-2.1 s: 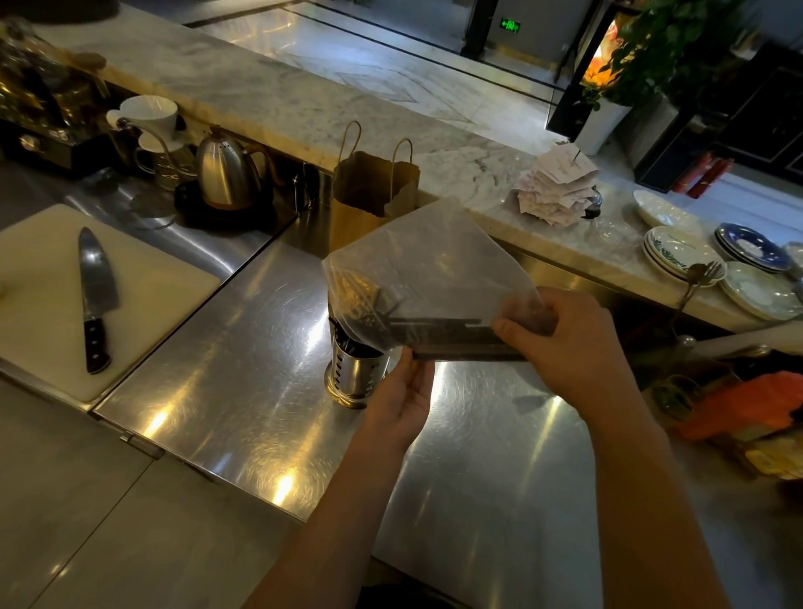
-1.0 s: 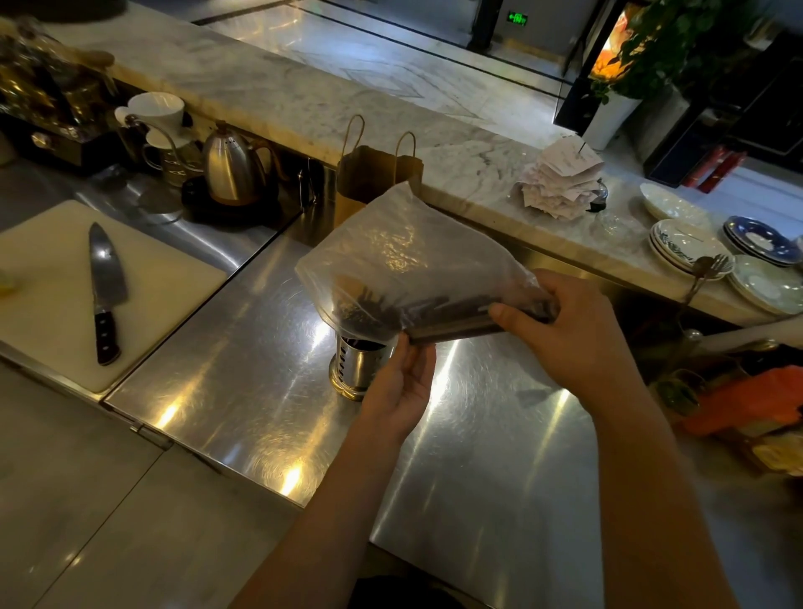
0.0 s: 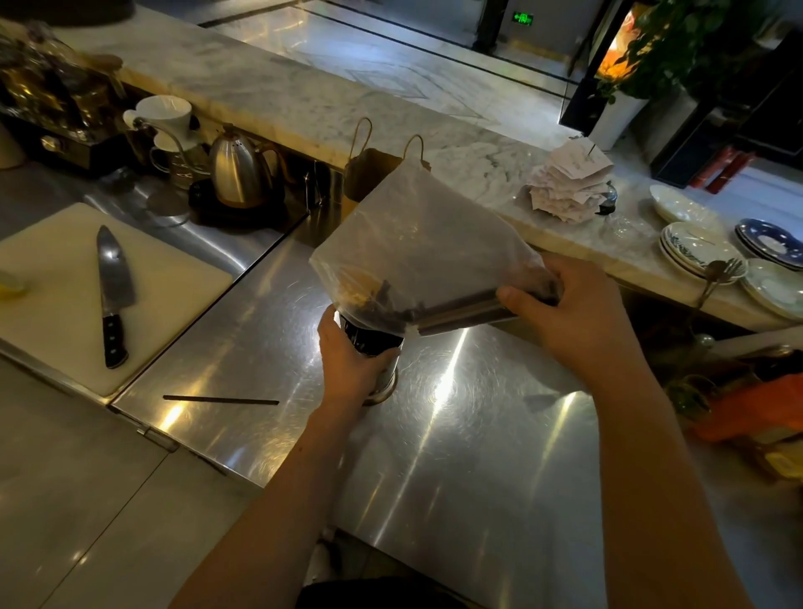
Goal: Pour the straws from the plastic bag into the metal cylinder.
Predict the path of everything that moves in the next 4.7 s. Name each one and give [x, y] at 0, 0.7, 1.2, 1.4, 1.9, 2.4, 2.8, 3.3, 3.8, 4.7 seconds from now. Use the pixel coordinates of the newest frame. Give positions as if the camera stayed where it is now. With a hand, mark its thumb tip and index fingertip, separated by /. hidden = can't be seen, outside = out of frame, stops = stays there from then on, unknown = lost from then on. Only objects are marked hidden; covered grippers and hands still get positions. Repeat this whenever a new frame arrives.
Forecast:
clear plastic bag: [424, 251] [428, 235] [420, 231] [407, 241] [382, 238] [376, 241] [373, 235] [382, 241] [375, 237] [376, 227]
large bunch of black straws: [470, 310] [474, 299] [466, 296] [459, 301] [433, 295] [427, 294] [422, 297] [427, 299] [401, 304] [373, 310]
left hand: [402, 344]/[348, 305] [400, 318]/[374, 308] [385, 315]/[378, 307] [388, 323]/[378, 307] [383, 326]/[369, 303] [383, 331]/[367, 301] [386, 328]/[368, 305] [398, 341]/[379, 308] [396, 325]/[370, 299] [417, 376]/[379, 369]
right hand: [501, 285]/[513, 289] [504, 265]/[521, 270] [493, 256]/[524, 260] [481, 258]/[497, 259] [448, 237]/[457, 222] [440, 230]/[450, 214] [429, 215]/[437, 200] [439, 210]/[443, 222] [434, 199]/[438, 215] [433, 200]/[432, 207]

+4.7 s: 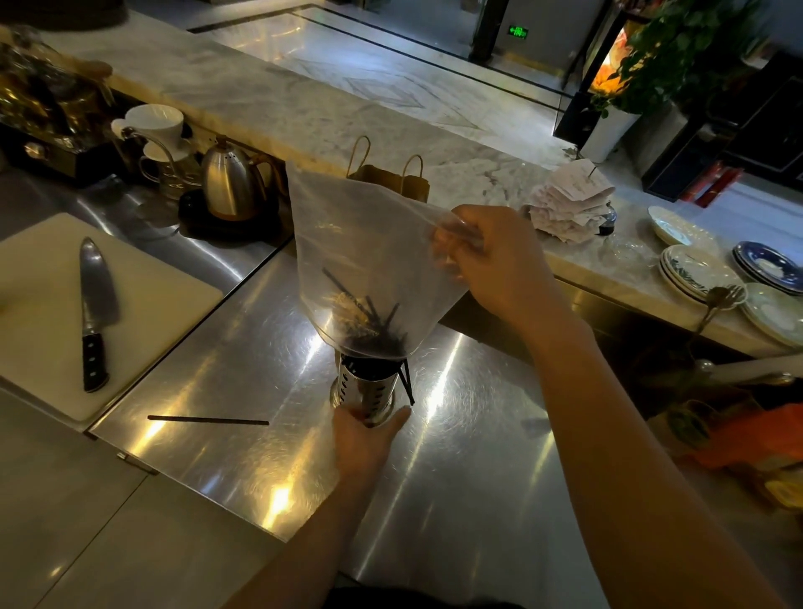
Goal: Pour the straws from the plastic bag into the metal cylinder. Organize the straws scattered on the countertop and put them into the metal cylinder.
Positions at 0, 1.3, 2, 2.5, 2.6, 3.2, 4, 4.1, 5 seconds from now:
clear plastic bag: [374, 257] [384, 240] [406, 222] [499, 228] [513, 236] [596, 383] [513, 450] [506, 448] [482, 358]
black straw: [403, 374] [399, 360] [389, 362] [385, 365] [385, 365] [399, 370] [338, 365] [316, 362] [255, 384]
black straw: [358, 305] [349, 297] [363, 323] stops
left hand: [414, 405]/[374, 395] [420, 367]/[430, 370] [405, 374]/[417, 394] [404, 393]/[409, 416] [403, 394]/[407, 417] [398, 399]/[399, 425] [337, 411]/[349, 430] [324, 413]/[337, 433] [243, 432]/[243, 416]
right hand: [435, 231]/[434, 237] [442, 228]/[438, 237] [477, 203]/[472, 216] [568, 239]/[558, 252] [585, 255]/[576, 264] [594, 431]/[594, 426] [517, 511]/[527, 525] [514, 514]/[540, 540] [424, 378]/[441, 367]

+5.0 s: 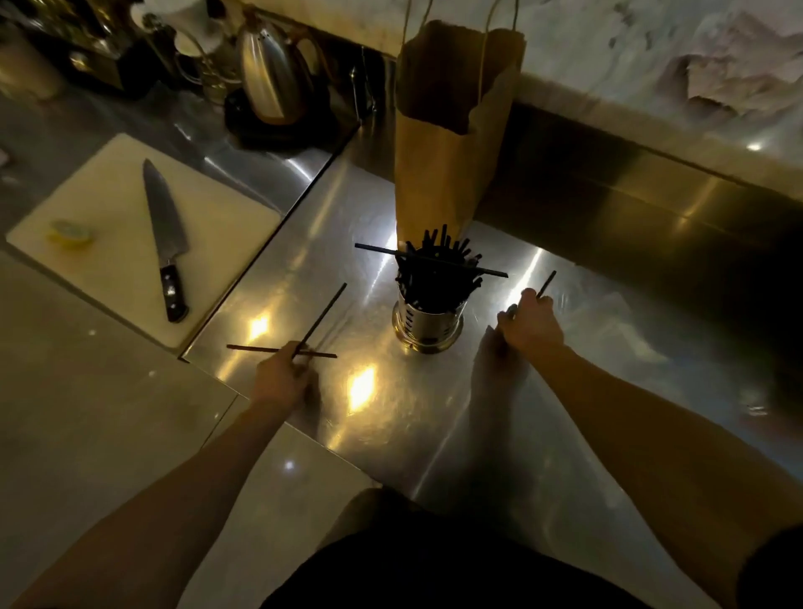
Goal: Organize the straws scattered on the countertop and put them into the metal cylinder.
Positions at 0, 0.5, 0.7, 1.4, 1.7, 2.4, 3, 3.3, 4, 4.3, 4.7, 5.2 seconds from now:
black straw: [281, 350] [299, 355] [322, 364] [319, 323] [347, 259] [403, 181] [430, 236] [438, 289] [405, 294] [422, 267] [432, 272] [425, 282]
black straw: [532, 305] [510, 299] [544, 270] [566, 266] [527, 263] [456, 196] [446, 222] [457, 286] [419, 294] [435, 273] [445, 277] [442, 286]
black straw: [319, 320] [330, 309] [333, 279] [329, 223] [346, 135] [431, 74] [452, 119] [496, 194] [411, 275] [411, 253] [430, 268] [424, 274]
black straw: [430, 260] [430, 260] [430, 260] [440, 236] [408, 173] [402, 151] [430, 217] [426, 303] [409, 299] [425, 277] [435, 283] [429, 292]
left hand: [312, 367]/[311, 351] [316, 346]/[308, 355] [317, 318]/[319, 327] [330, 273]/[355, 277] [349, 213]/[377, 208] [406, 175]/[436, 175] [437, 211]/[469, 223] [461, 263]/[490, 282] [447, 257]/[473, 290] [446, 237]/[472, 268] [468, 261]/[492, 314] [464, 267]/[493, 318]
right hand: [504, 314]/[525, 300] [501, 306]/[514, 309] [535, 275]/[525, 276] [524, 272]/[513, 274] [484, 254]/[460, 261] [446, 228]/[434, 205] [445, 251]/[470, 194] outside [448, 167]/[450, 87] [475, 189]/[462, 161] [477, 179]/[470, 132] [525, 152]/[584, 49]

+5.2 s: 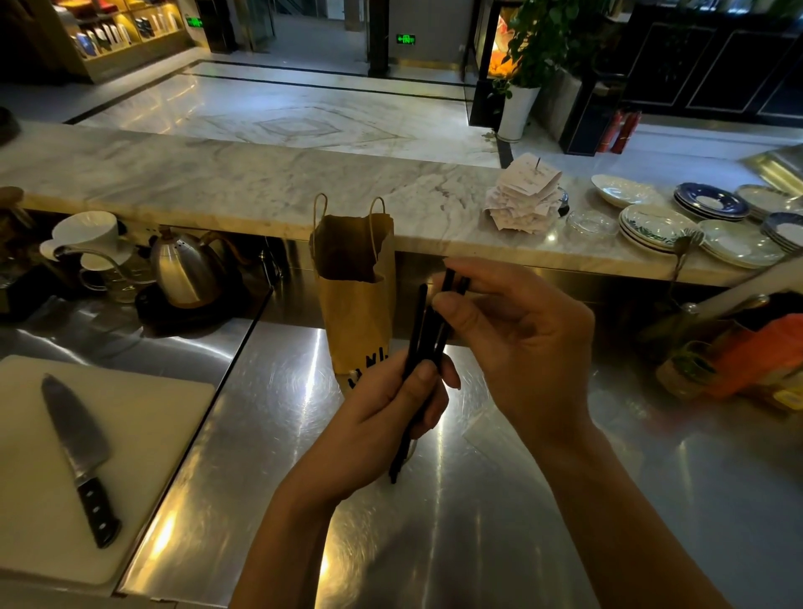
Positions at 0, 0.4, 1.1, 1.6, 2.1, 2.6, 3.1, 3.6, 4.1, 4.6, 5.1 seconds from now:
black straw: [420, 374] [419, 384] [405, 395] [397, 397] [368, 357] [363, 328] [367, 336] hidden hidden hidden hidden
black straw: [429, 374] [428, 384] [415, 391] [419, 379] [384, 319] [368, 325] [374, 334] hidden hidden hidden hidden
black straw: [409, 374] [406, 383] [398, 385] [393, 382] [359, 350] [356, 330] [356, 337] hidden hidden hidden hidden
black straw: [424, 379] [423, 389] [410, 395] [414, 382] [380, 312] [365, 322] [370, 340] hidden hidden hidden hidden
left hand: [432, 362]/[459, 387] [430, 364]/[458, 385] [423, 364]/[453, 375] [413, 357]/[447, 367] [367, 318]/[377, 290] [364, 310]/[384, 307] [374, 327]/[386, 329] [385, 359]/[366, 315] [399, 387]/[400, 358] [398, 406]/[383, 349] [395, 392]/[364, 323]
right hand: [446, 294]/[457, 251] [454, 292]/[460, 262] [435, 311]/[426, 286] [463, 289]/[454, 278] [468, 342]/[474, 332] [390, 393]/[384, 389] [416, 353]/[407, 346] [404, 388]/[412, 357] [400, 379]/[405, 372] [403, 364]/[402, 338] [400, 366]/[403, 332]

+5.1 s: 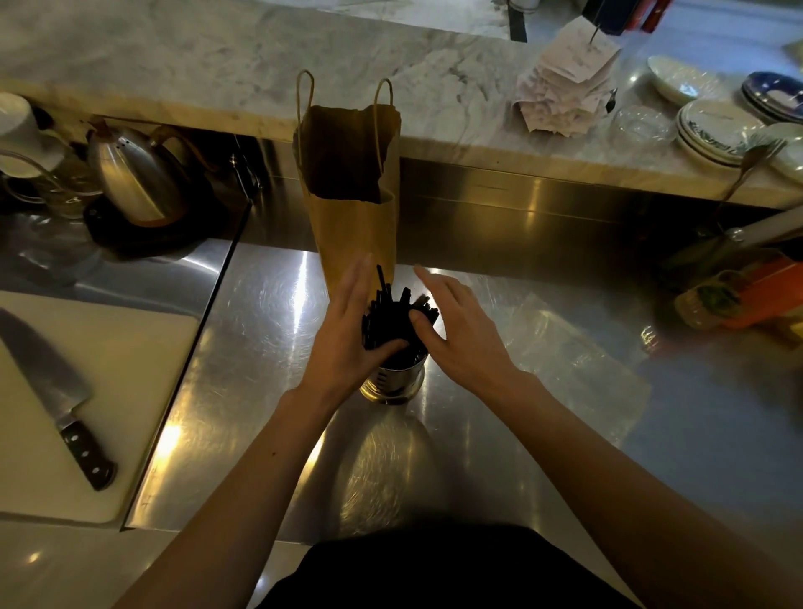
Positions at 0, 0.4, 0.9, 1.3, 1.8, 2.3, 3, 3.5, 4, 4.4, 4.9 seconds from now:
small bundle of black straws: hidden hidden hidden hidden [421, 303] [416, 231] [448, 250] [458, 304] [459, 318] [470, 324] [405, 257]
left hand: [407, 338]/[371, 257] [405, 329]/[405, 286] [407, 336]/[400, 292] [413, 340]/[402, 291] [442, 319]/[429, 279] [423, 242]/[433, 253] [463, 246]/[487, 256] [475, 274]/[510, 263] [482, 289]/[513, 288] [495, 301]/[533, 293] [417, 217]/[445, 214]
right hand: [415, 310]/[418, 268] [420, 316]/[420, 294] [427, 305]/[427, 285] [428, 299]/[427, 301] [422, 269]/[419, 270] [424, 212]/[429, 165] [488, 174]/[489, 139] [505, 205]/[521, 127] [537, 200]/[533, 150] [594, 174]/[601, 135] [644, 217]/[669, 204]

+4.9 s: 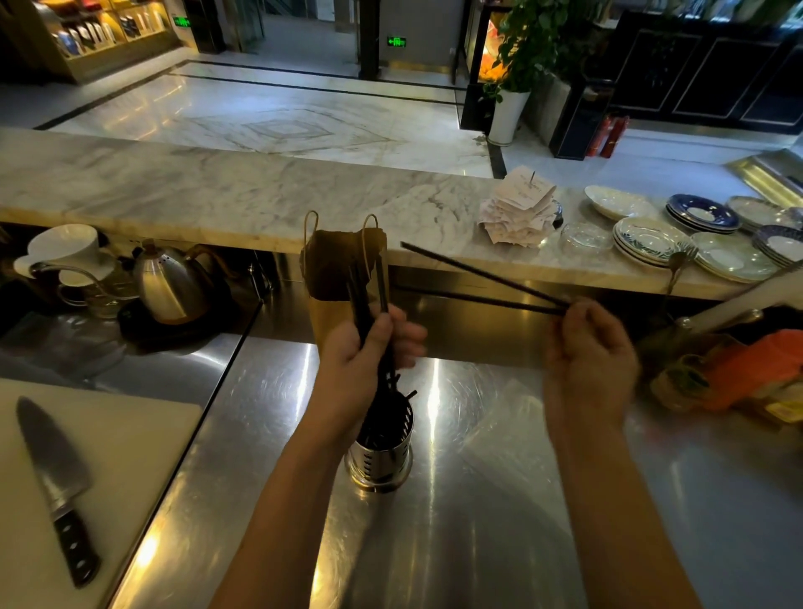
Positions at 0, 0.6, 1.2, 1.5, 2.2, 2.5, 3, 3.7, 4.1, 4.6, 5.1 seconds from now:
small bundle of black straws: [376, 345] [373, 316] [426, 377] [429, 388] [427, 398] [423, 406] [383, 405] [335, 335] [360, 341] [378, 369] [386, 394]
left hand: [386, 315]/[406, 313] [371, 283]/[378, 263] [443, 361]/[467, 364] [448, 365]/[477, 363] [450, 380]/[479, 387] [449, 390]/[472, 393] [397, 370]/[424, 374] [352, 281]/[347, 292] [370, 298]/[379, 321] [394, 350]/[402, 342] [389, 373]/[401, 374]
right hand: [559, 312]/[572, 302] [435, 359]/[438, 351] [455, 302]/[444, 270] [456, 320]/[442, 295] [450, 333]/[437, 325] [458, 349]/[442, 344] [587, 287]/[586, 275] [438, 363]/[438, 350] [396, 396]/[406, 368] [384, 407]/[382, 400] [384, 417]/[384, 405]

